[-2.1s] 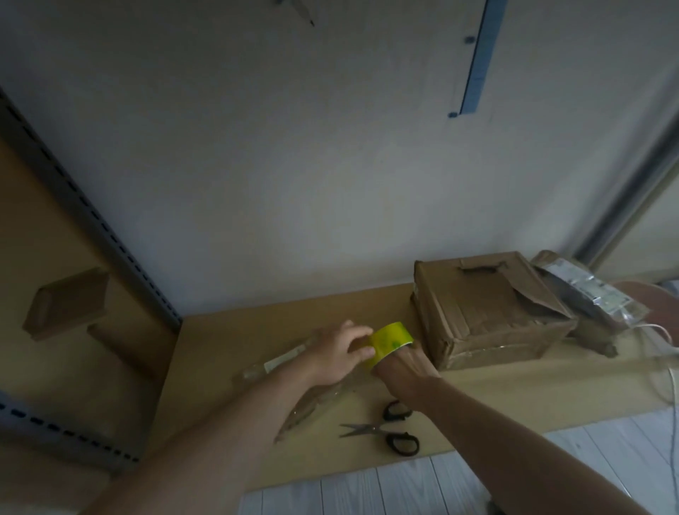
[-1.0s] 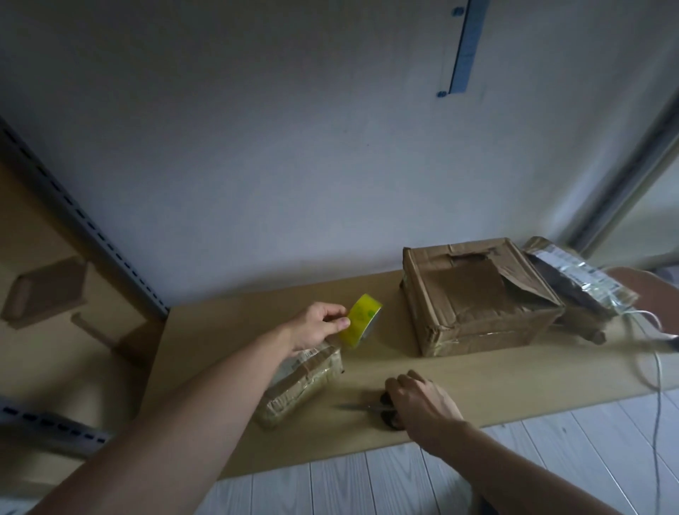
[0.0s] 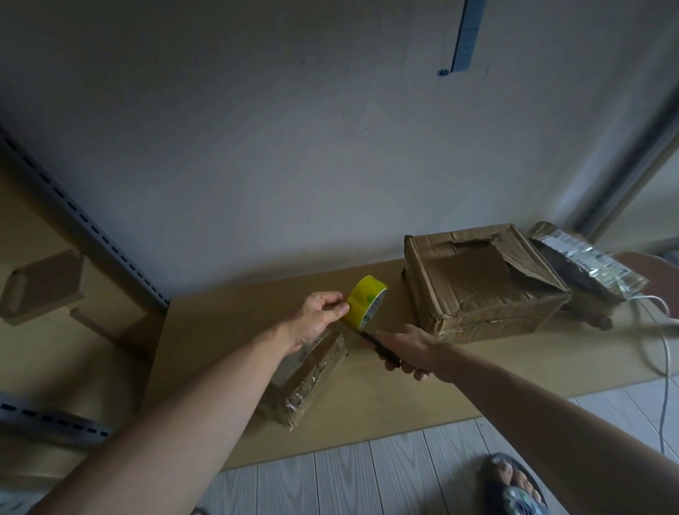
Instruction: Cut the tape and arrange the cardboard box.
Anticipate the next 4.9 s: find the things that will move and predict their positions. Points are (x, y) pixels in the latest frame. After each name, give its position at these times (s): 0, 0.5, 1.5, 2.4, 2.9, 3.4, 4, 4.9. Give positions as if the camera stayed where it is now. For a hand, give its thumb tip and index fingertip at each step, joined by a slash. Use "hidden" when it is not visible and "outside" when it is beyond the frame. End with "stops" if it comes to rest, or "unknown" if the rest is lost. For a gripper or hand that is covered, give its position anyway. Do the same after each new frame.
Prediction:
yellow tape roll: (366, 303) (365, 291) (372, 307) (344, 344) stops
black-handled scissors: (378, 347) (370, 340) (370, 349) (373, 361) stops
small taped cardboard box with label: (307, 377) (306, 378) (302, 377) (241, 323) (255, 347) (247, 325) (247, 308) (285, 328)
left hand: (349, 308)/(357, 309) (347, 306)/(356, 305) (338, 317)/(312, 289) (294, 331)/(239, 232) (302, 337)/(248, 244) (309, 333)/(246, 227) (308, 324)/(224, 205) (339, 375)/(295, 265)
right hand: (367, 335)/(383, 358) (372, 336)/(378, 356) (385, 321)/(378, 313) (281, 251)/(290, 269) (286, 257)/(296, 260) (289, 257)/(297, 264) (265, 253)/(272, 244) (303, 226)/(316, 283)

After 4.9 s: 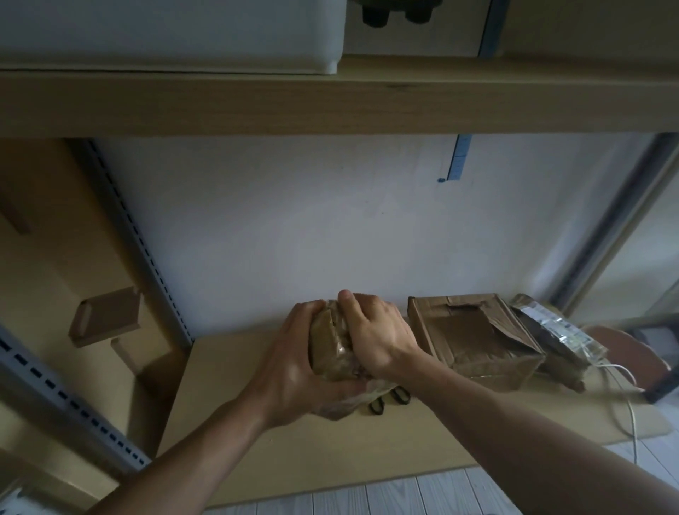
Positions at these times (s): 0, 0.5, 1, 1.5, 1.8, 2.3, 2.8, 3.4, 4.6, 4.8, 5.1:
small taped cardboard box with label: (337, 354) (337, 343) (342, 347) (344, 345) (365, 356) (366, 330) (348, 283) (356, 307) (340, 325) (338, 301) (326, 312)
left hand: (371, 392)/(342, 311) (377, 379)/(348, 302) (378, 369)/(346, 303) (380, 371)/(354, 297) (394, 392)/(382, 324) (373, 361)/(356, 296) (349, 333)/(308, 259) (354, 315)/(352, 292) (333, 311)/(312, 273) (277, 268)/(325, 295) (306, 302)/(310, 271)
right hand: (347, 285)/(353, 326) (340, 280)/(343, 322) (332, 273)/(338, 316) (361, 270)/(350, 306) (391, 265)/(388, 306) (397, 267)/(393, 304) (379, 267)/(369, 257) (366, 256)/(372, 249) (344, 294)/(350, 283) (333, 329)/(350, 275) (334, 305)/(339, 279)

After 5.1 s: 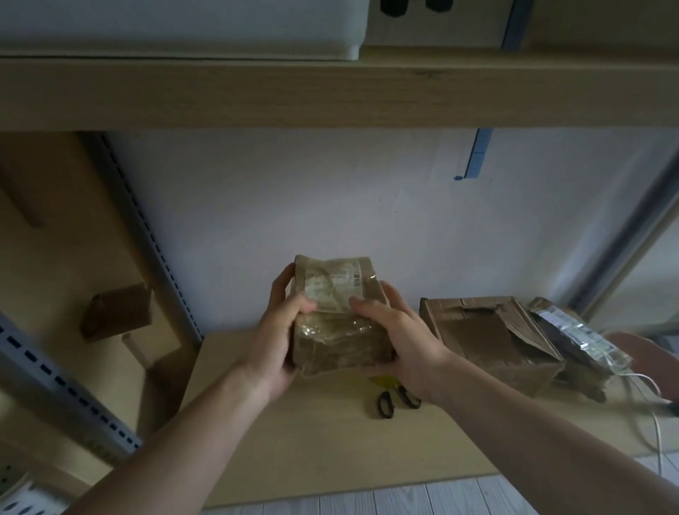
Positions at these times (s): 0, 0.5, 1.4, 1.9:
small taped cardboard box with label: (338, 314) (324, 300) (328, 317) (330, 366)
left hand: (318, 303)/(322, 271) (318, 301)/(269, 245) (282, 307)/(282, 276) (308, 359)/(317, 363)
right hand: (346, 307)/(351, 280) (349, 321)/(369, 270) (371, 322)/(366, 275) (357, 366)/(350, 348)

